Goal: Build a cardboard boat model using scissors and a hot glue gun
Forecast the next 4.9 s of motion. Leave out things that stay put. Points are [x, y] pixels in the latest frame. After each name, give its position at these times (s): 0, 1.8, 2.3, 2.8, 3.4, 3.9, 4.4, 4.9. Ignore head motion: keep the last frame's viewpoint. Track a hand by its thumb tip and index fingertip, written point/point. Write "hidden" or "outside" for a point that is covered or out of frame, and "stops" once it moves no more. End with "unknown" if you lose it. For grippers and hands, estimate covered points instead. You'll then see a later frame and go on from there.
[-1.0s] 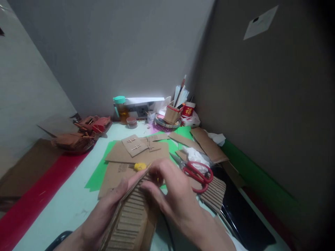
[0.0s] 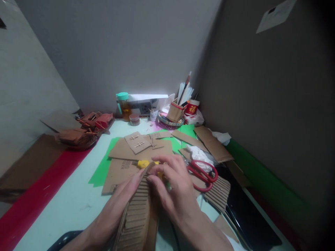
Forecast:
cardboard boat hull with corrugated deck: [138, 216] [132, 230] [136, 216] [138, 220] [141, 221] [123, 211] [108, 202] [133, 229]
left hand: [136, 177]/[144, 169] [146, 184]/[152, 167] [145, 178]/[155, 173] [149, 177]/[156, 168] [150, 179]/[156, 170] unknown
right hand: [154, 173]/[151, 175] [155, 181]/[152, 172] [154, 180]/[153, 165] [154, 178]/[157, 158] [157, 176]/[156, 162] [161, 169]/[172, 190] [153, 181]/[158, 171] [151, 182]/[144, 173]

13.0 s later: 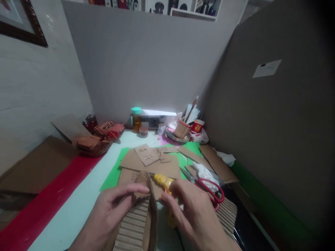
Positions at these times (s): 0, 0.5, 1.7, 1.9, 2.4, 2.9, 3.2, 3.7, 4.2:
cardboard boat hull with corrugated deck: [135, 224] [142, 228] [151, 228] [150, 228] [150, 237] [150, 238] [151, 234] [154, 234] [150, 226]
left hand: [137, 191]/[146, 191] [146, 201]/[154, 193] [151, 202]/[150, 183] [150, 204]/[151, 187] [154, 200]/[151, 180] [157, 201]/[153, 183] [152, 193]/[157, 182] [149, 188]/[174, 205] [144, 187]/[152, 187]
right hand: [165, 194]/[169, 202] [157, 204]/[152, 205] [165, 192]/[166, 199] [165, 192]/[165, 190] [160, 193]/[162, 182] [160, 199]/[159, 181] [162, 194]/[163, 179] [171, 177]/[175, 170] [158, 195]/[165, 170]

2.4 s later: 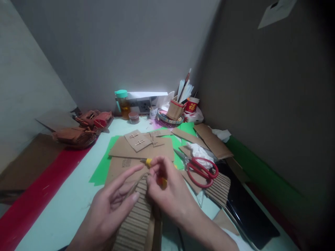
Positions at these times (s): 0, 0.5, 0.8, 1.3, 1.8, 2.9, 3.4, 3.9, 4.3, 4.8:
cardboard boat hull with corrugated deck: [138, 223] [138, 225] [137, 222] [140, 221] [138, 212] [141, 206] [135, 201] [130, 202] [127, 196] [130, 196]
left hand: [141, 187]/[140, 166] [144, 188]/[142, 168] [136, 181]/[145, 168] [135, 175]/[164, 188] [130, 175]/[143, 172] [147, 180]/[147, 168] [126, 171]/[136, 164] unknown
right hand: [149, 178]/[150, 166] [148, 184]/[146, 167] [149, 179]/[150, 164] [158, 161]/[163, 153] [143, 182]/[153, 154] [145, 188]/[160, 155] [129, 202]/[151, 155] [131, 207]/[143, 163] [115, 229]/[111, 212] [131, 221]/[121, 206]

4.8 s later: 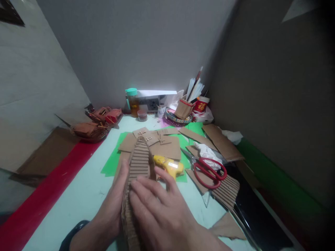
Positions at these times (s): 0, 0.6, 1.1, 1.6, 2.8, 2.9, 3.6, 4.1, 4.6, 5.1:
cardboard boat hull with corrugated deck: [138, 188] [137, 190] [138, 190] [136, 189] [135, 181] [137, 181] [143, 192] [149, 199] [136, 172] [137, 176]
left hand: [134, 161]/[149, 161] [122, 158]/[136, 157] [125, 159]/[136, 152] unknown
right hand: [140, 210]/[131, 196] [134, 209]/[151, 158] [140, 207]/[138, 170] [133, 211]/[123, 204] [149, 189]/[142, 171] [147, 190]/[143, 167] [155, 180]/[153, 168] [162, 175]/[160, 161] [142, 200]/[154, 158] [145, 199]/[153, 158]

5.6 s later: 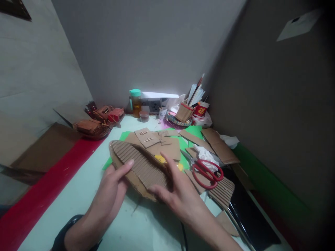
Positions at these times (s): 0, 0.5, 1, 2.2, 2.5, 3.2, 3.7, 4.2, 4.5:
cardboard boat hull with corrugated deck: [141, 170] [143, 165] [157, 197] [147, 196] [153, 200] [150, 199] [147, 202] stops
left hand: [134, 158]/[132, 149] [135, 160]/[132, 148] [154, 176]/[153, 163] [153, 172]/[147, 162] [147, 170]/[145, 166] [151, 172]/[149, 168] [152, 168]/[146, 165] [152, 167]/[150, 161] [152, 170]/[145, 161]
right hand: [153, 185]/[160, 153] [168, 166]/[172, 147] [171, 164]/[178, 141] [154, 180]/[154, 159] [164, 167]/[147, 159] [162, 177]/[152, 164] [159, 170]/[149, 158] [159, 180]/[155, 183] [159, 182]/[154, 187]

